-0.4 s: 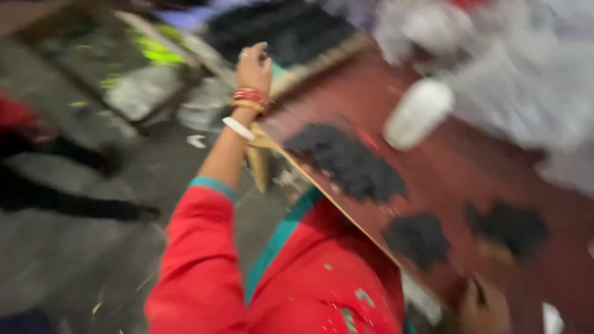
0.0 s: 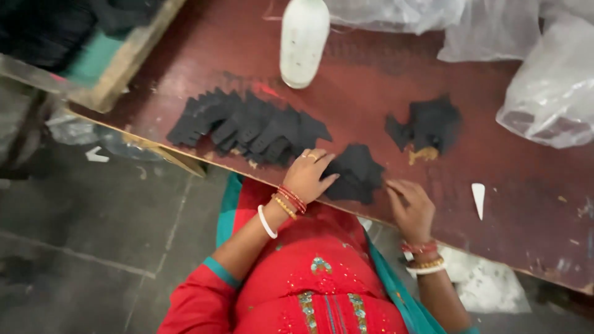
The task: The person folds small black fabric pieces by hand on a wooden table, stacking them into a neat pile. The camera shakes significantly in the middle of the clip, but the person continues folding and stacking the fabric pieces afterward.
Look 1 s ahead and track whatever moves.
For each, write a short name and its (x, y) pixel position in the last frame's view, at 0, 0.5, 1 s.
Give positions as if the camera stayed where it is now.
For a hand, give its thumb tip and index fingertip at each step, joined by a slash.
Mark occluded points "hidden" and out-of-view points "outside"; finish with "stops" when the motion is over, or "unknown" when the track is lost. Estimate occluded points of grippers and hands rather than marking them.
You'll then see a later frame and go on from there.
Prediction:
small black fabric piece: (359, 167) (343, 176) (354, 171)
left hand: (335, 175)/(330, 157) (334, 174)/(330, 162) (327, 176)/(316, 155)
right hand: (391, 190)/(392, 183) (346, 166)/(342, 160) (376, 180)/(375, 170)

